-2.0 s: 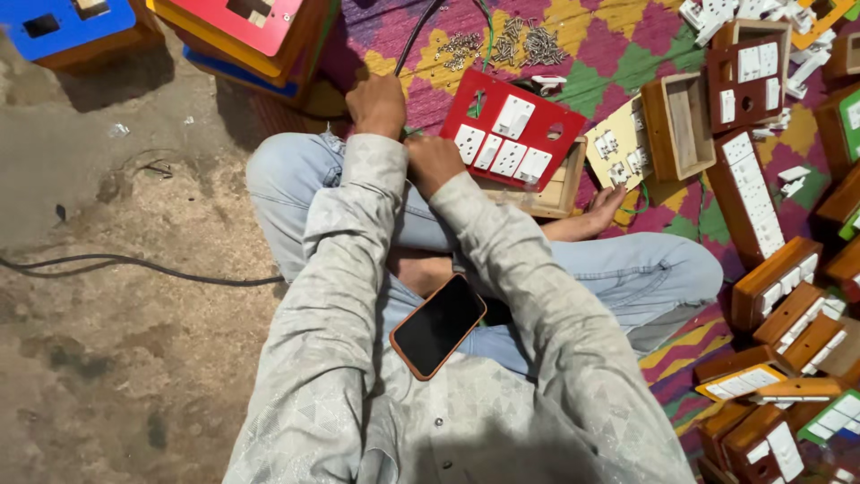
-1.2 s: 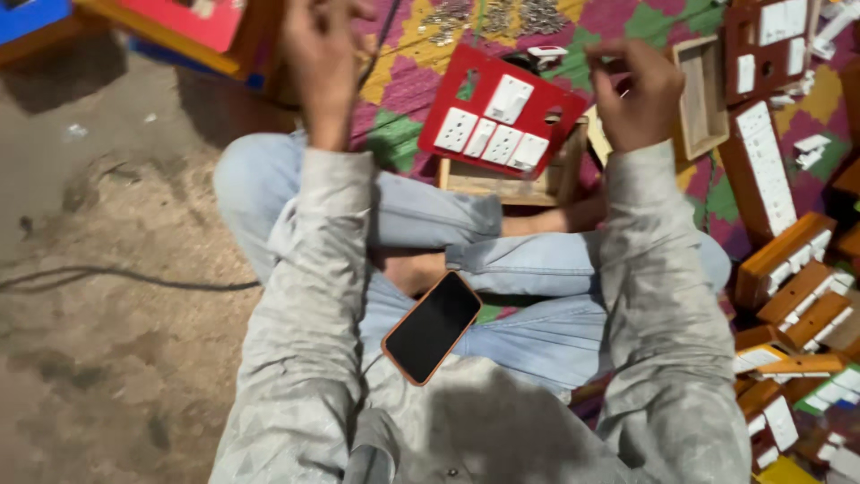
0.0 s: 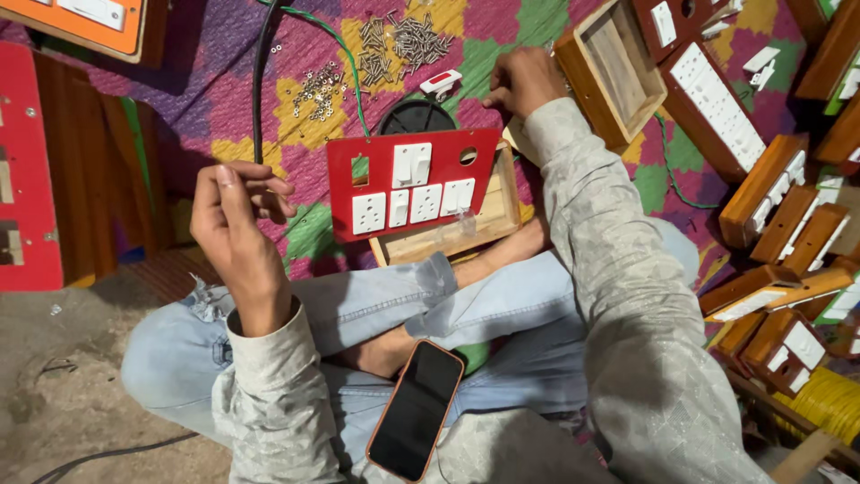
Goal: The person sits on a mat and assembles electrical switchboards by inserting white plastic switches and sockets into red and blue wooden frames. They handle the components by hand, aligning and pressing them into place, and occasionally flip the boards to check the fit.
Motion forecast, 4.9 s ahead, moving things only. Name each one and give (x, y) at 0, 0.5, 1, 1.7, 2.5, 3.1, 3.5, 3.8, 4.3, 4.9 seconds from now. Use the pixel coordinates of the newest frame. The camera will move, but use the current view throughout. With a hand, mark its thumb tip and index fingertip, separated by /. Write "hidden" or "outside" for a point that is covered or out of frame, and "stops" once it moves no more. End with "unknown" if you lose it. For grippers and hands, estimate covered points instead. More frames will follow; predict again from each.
left hand: (222, 167)/(260, 175) (356, 154)/(346, 143) (429, 180)/(426, 168) (430, 159)/(423, 168) (440, 183)/(426, 178) (443, 185)/(435, 170) (439, 176)/(428, 170) (432, 165)/(422, 162) (427, 163)/(425, 161) (420, 164)/(420, 175)
right hand: (487, 101)/(500, 83) (473, 85)/(470, 70) (446, 133)/(446, 116) (446, 146)/(459, 139) (435, 162)/(429, 146) (456, 144)/(447, 135) (452, 146)/(444, 143) (446, 160)/(444, 153) (442, 163)/(444, 159) (436, 177)/(439, 172)

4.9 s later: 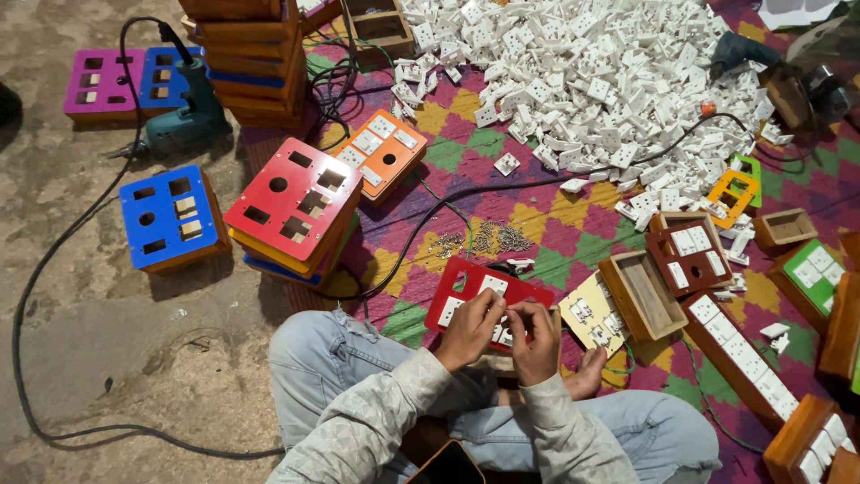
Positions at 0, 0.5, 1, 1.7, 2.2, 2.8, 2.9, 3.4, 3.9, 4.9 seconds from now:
left hand: (501, 299)/(497, 312) (502, 301)/(497, 318) (502, 304)/(496, 320) (505, 306)/(502, 314) (410, 259)/(415, 258) (416, 320)/(416, 305) (414, 315)/(415, 301) (417, 275)/(409, 263) (466, 279)/(448, 261) (447, 273)/(428, 257)
right hand: (509, 313)/(511, 311) (508, 314)/(511, 311) (506, 317)/(510, 312) (512, 317)/(516, 314) (497, 340)/(502, 336) (421, 347)/(421, 338) (437, 366)/(438, 353) (414, 344)/(416, 341) (423, 342)/(420, 324) (582, 305)/(577, 298)

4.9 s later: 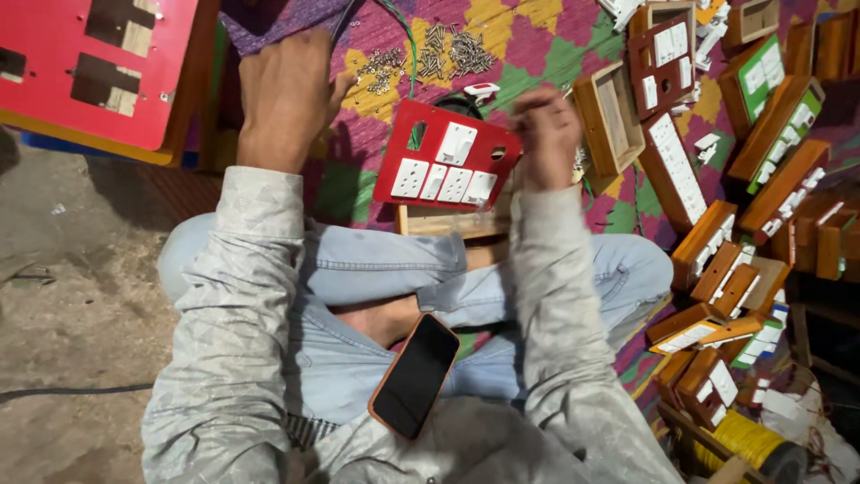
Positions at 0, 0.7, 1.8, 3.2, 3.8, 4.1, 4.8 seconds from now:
white indicator module with red lens: (481, 91) (477, 87) (482, 143) (435, 147) (398, 131) (400, 126) (405, 133)
left hand: (352, 80)/(319, 55) (348, 114)/(321, 87) (427, 179)/(430, 152) (398, 137)/(392, 124) (376, 115)/(370, 112) (383, 127)/(369, 111) (393, 134)/(383, 109)
right hand: (524, 112)/(519, 104) (467, 94)/(474, 97) (477, 151)/(465, 150) (429, 176)/(412, 177) (388, 154)/(378, 152) (391, 150)/(387, 153) (419, 154)/(422, 138)

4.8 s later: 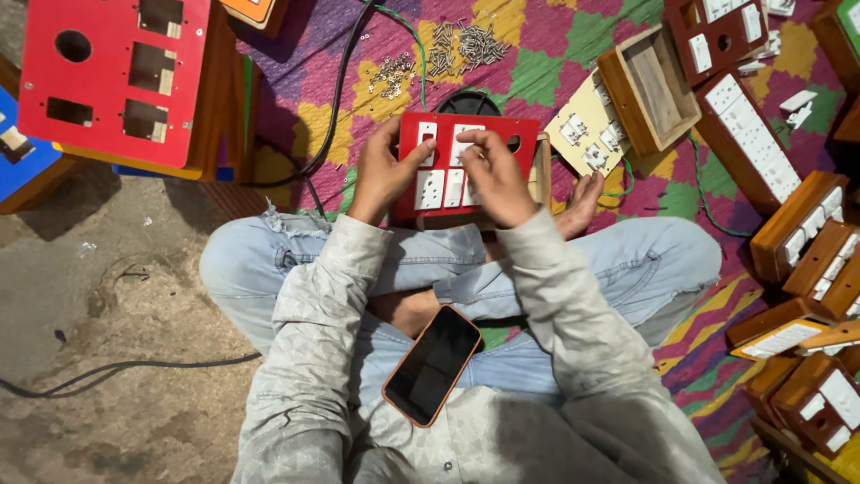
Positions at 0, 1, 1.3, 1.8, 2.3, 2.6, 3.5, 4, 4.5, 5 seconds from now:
red switchboard panel with white switches and sockets: (461, 164) (459, 159) (463, 158) (464, 160) (464, 160) (463, 161) (470, 149) (480, 155) (354, 99) (225, 113)
white indicator module with red lens: (426, 142) (424, 144) (427, 143) (428, 146) (429, 146) (428, 147) (424, 133) (431, 136) (387, 113) (324, 81)
left hand: (430, 143)/(420, 120) (429, 145)/(415, 116) (431, 146)/(415, 113) (433, 149)/(413, 115) (435, 150)/(413, 116) (435, 151)/(413, 118) (412, 184)/(429, 119) (434, 178)/(426, 121) (383, 134)/(309, 52) (273, 167)/(292, 91)
right hand: (457, 160)/(460, 144) (474, 154)/(482, 134) (448, 133)/(454, 116) (449, 129)/(454, 124) (436, 131)/(447, 115) (434, 133)/(446, 118) (442, 110)/(444, 105) (439, 107)/(439, 103) unknown

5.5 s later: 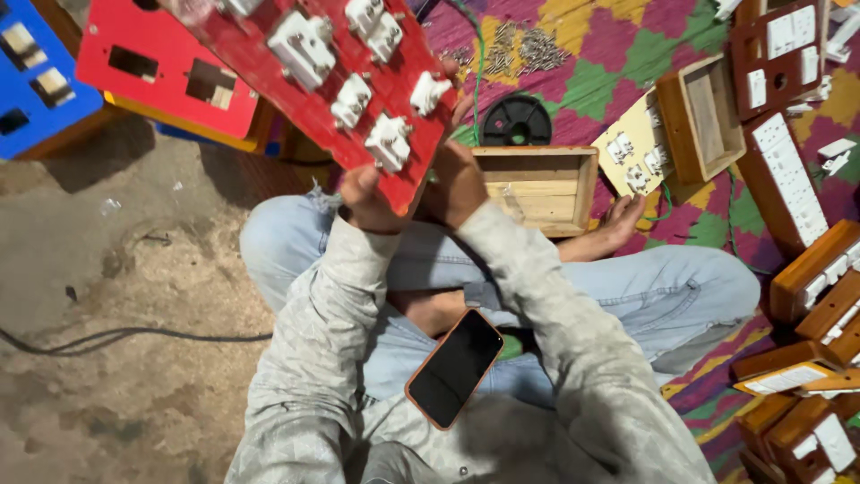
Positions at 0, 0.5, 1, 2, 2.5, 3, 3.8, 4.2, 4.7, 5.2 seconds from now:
red switchboard panel with white switches and sockets: (336, 74) (411, 109) (382, 114) (382, 115) (380, 114) (361, 106) (361, 111) (363, 116) (369, 118) (526, 102)
white indicator module with red lens: (429, 93) (501, 178) (484, 187) (486, 190) (489, 190) (480, 183) (478, 183) (481, 186) (484, 185) (444, 129)
left hand: (366, 168)/(397, 105) (419, 251)/(468, 155) (397, 259)/(432, 187) (399, 262)/(422, 186) (396, 267)/(428, 182) (389, 261)/(420, 190) (388, 266)/(419, 191) (393, 273)/(413, 196) (400, 279)/(413, 193) (515, 194)/(427, 99)
right hand: (416, 174)/(414, 148) (527, 169)/(537, 152) (513, 186)/(523, 166) (511, 182)/(523, 167) (508, 184)/(525, 171) (504, 191)/(522, 174) (501, 187)/(519, 162) (506, 185)/(529, 167) (507, 184)/(525, 165) (498, 196)/(500, 165)

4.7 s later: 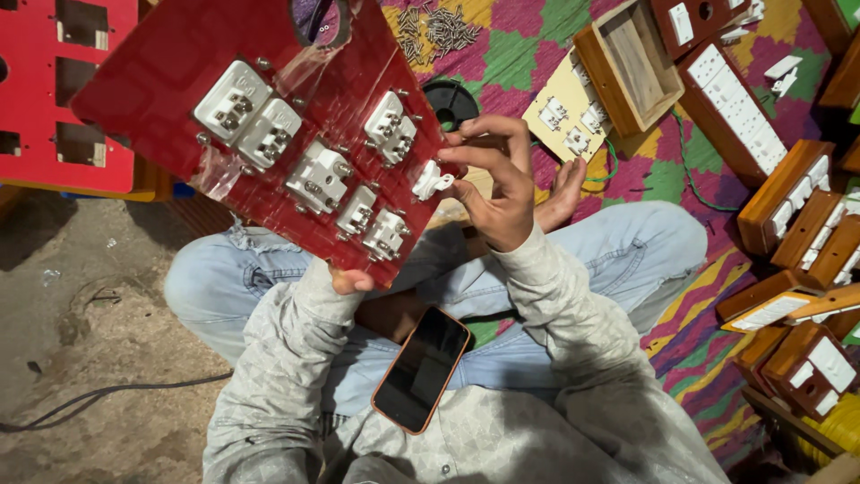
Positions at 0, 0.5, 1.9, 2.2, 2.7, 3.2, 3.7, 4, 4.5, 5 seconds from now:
red switchboard panel with white switches and sockets: (298, 137) (445, 92) (317, 106) (330, 90) (331, 63) (322, 56) (319, 46) (329, 44) (346, 49) (357, 47)
white indicator module with red lens: (431, 180) (365, 137) (303, 128) (329, 131) (342, 134) (346, 138) (344, 137) (358, 137) (370, 138) (374, 141)
small metal screw: hidden hidden hidden hidden hidden hidden hidden (420, 140) (395, 129) hidden
left hand: (364, 291)/(363, 202) (455, 186)/(339, 110) (306, 113)/(294, 104) (332, 117)/(318, 99) (349, 119)/(337, 100) (353, 124)/(342, 106) (351, 122)/(331, 96) (369, 123)/(350, 98) (382, 124)/(364, 99) (387, 125)/(373, 100)
right hand: (443, 178)/(456, 157) (440, 191)/(439, 158) (343, 158)/(337, 141) (359, 117)/(331, 101) (364, 115)/(336, 98) (382, 154)/(383, 136) (421, 149)/(423, 147) (423, 143)/(428, 142) (399, 133)/(408, 128) (398, 127)/(433, 106)

